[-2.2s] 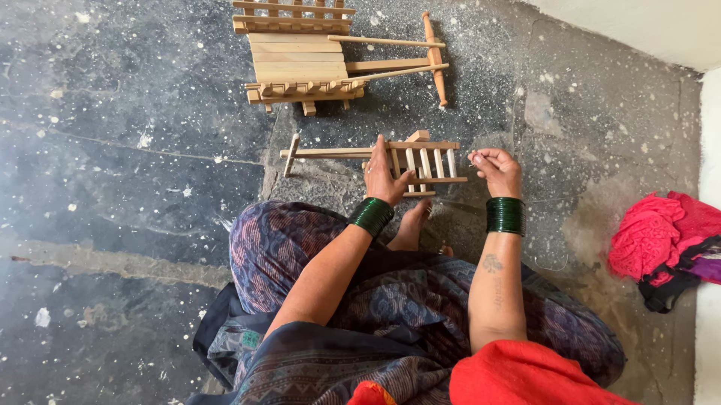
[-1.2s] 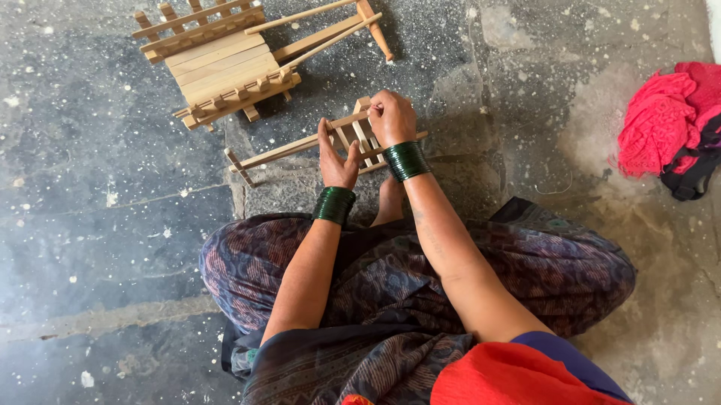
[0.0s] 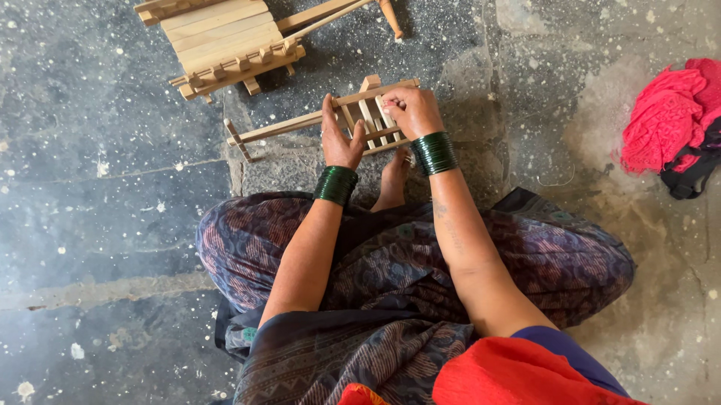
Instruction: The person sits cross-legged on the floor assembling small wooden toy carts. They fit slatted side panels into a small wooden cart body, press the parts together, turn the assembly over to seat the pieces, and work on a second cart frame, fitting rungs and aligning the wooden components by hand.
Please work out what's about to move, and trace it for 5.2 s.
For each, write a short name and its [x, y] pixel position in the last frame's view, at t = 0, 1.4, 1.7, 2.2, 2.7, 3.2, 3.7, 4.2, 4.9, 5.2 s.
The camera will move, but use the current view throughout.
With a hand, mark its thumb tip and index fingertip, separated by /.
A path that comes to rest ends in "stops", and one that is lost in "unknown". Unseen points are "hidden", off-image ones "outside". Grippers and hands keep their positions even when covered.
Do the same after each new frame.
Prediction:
left hand: [359, 122]/[325, 93] [359, 119]/[325, 93] [342, 115]/[325, 93] [341, 134]/[329, 93] [344, 129]/[327, 91] [341, 136]/[328, 94] [341, 134]/[330, 93] [341, 132]/[329, 95] stops
right hand: [385, 105]/[385, 100] [378, 100]/[380, 102] [371, 124]/[370, 119] [370, 129]/[365, 123] [354, 123]/[352, 121] [354, 131]/[349, 128] [353, 128]/[350, 125] [338, 95]/[334, 96] [342, 89]/[341, 90] [345, 88]/[345, 88]

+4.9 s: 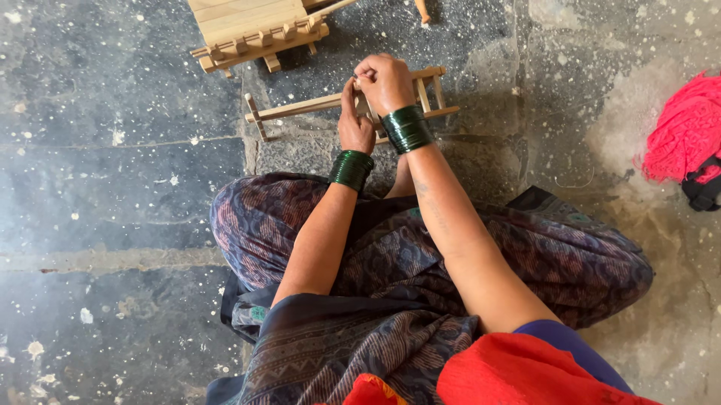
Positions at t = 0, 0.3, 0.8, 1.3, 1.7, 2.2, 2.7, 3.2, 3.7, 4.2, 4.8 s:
left hand: [358, 118]/[350, 76] [361, 114]/[352, 75] [359, 116]/[352, 77] [360, 115]/[354, 75] [361, 117]/[352, 78] [365, 112]/[357, 77] [364, 113]/[363, 70] [362, 115]/[370, 69] [362, 117]/[366, 66] [361, 118]/[364, 68] [357, 118]/[360, 68]
right hand: [362, 74]/[361, 74] [365, 73]/[365, 72] [360, 80]/[361, 78] [368, 71]/[366, 74] [359, 76]/[360, 80] [366, 87]/[365, 86] [370, 83]/[370, 71] [377, 79]/[380, 72] [391, 66]/[393, 63] [408, 66]/[409, 67] [420, 70]/[417, 67]

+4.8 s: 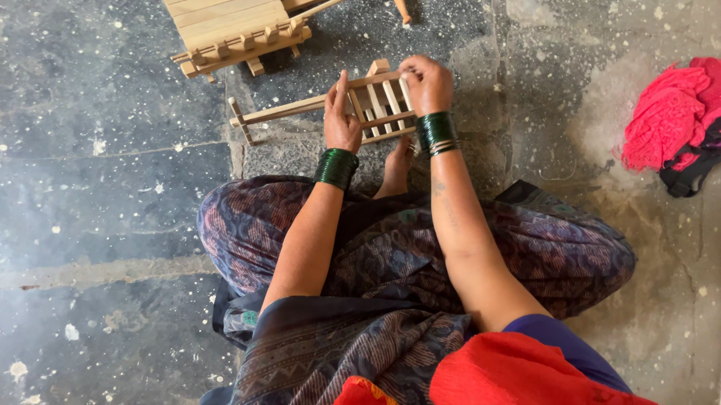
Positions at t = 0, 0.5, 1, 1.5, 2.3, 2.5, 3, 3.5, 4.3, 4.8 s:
right hand: [404, 70]/[401, 67] [420, 65]/[421, 62] [434, 68]/[437, 51] [426, 72]/[429, 65] [426, 64]/[426, 62] [422, 57]/[421, 55] [413, 73]/[416, 60] [420, 65]/[418, 68] [428, 65]/[428, 63] [426, 58]/[428, 58]

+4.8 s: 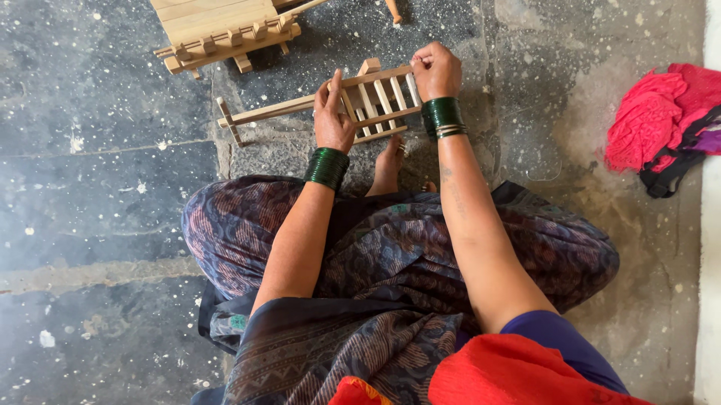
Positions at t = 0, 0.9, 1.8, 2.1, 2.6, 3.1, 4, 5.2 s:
small wooden toy cart: [359, 107] [324, 106] [342, 111] [349, 111] [349, 110] [351, 111] [353, 109] [349, 86]
left hand: [334, 117]/[338, 69] [303, 111]/[302, 69] [315, 116]/[322, 72] [322, 118]/[327, 72] [322, 119]/[327, 72] [336, 114]/[328, 71] [325, 114]/[313, 67] [330, 121]/[330, 107]
right hand: [416, 58]/[418, 59] [376, 83]/[381, 88] [366, 119]/[366, 114] [402, 118]/[404, 115] [389, 119]/[392, 117] [354, 125]/[357, 122] [415, 107]/[417, 108] [396, 123]/[394, 117]

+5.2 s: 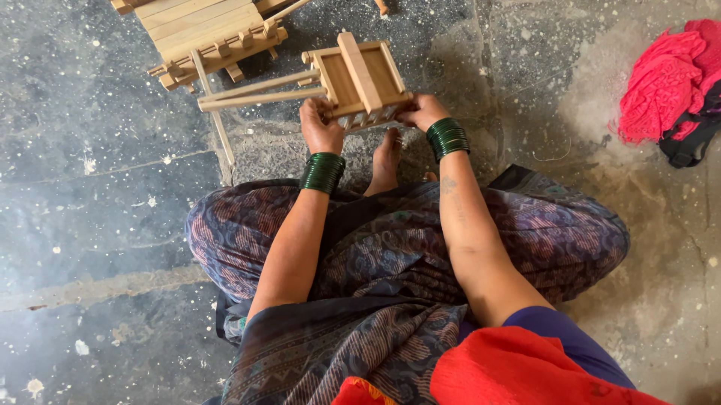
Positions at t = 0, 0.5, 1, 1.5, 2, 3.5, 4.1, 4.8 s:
small wooden toy cart: [346, 82] [345, 85] [345, 95] [347, 97] [345, 96] [349, 93] stops
left hand: [330, 119]/[328, 105] [345, 117]/[318, 83] [355, 126]/[321, 87] [357, 127]/[323, 89] [355, 126]/[322, 87] [362, 125]/[318, 85] stops
right hand: [396, 115]/[395, 108] [409, 93]/[411, 93] [353, 82]/[354, 83] [359, 94]/[360, 96] [340, 48]/[338, 55] [333, 69]/[331, 73] [334, 73]/[332, 72] [346, 87]/[343, 91]

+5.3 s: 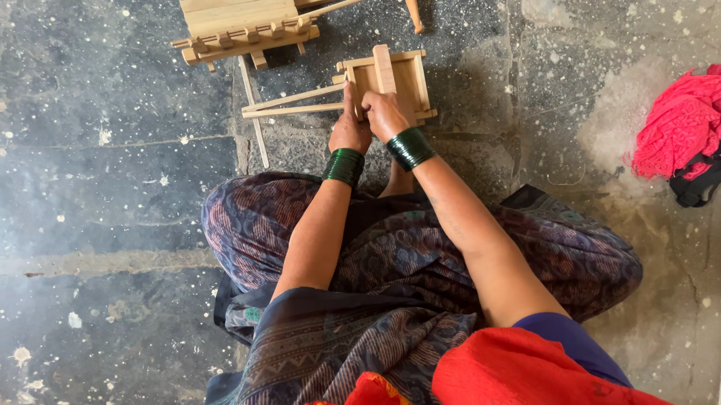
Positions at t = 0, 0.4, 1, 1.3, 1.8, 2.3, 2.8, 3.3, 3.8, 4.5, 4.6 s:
left hand: [364, 122]/[342, 79] [371, 127]/[345, 80] [366, 127]/[368, 95] [363, 129]/[366, 95] [369, 125]/[368, 97] [368, 125]/[368, 99] [364, 126]/[365, 96] [352, 127]/[365, 95] [366, 127]/[373, 96] [409, 136]/[396, 101] [410, 136]/[396, 102]
right hand: [374, 107]/[366, 109] [404, 93]/[403, 98] [396, 69]/[393, 66] [398, 75]/[392, 78] [397, 72]/[395, 71] [416, 86]/[409, 92] [408, 82]/[403, 84] [400, 79]/[396, 80] [405, 102]/[400, 103] [396, 82]/[394, 81] [393, 74]/[391, 73]

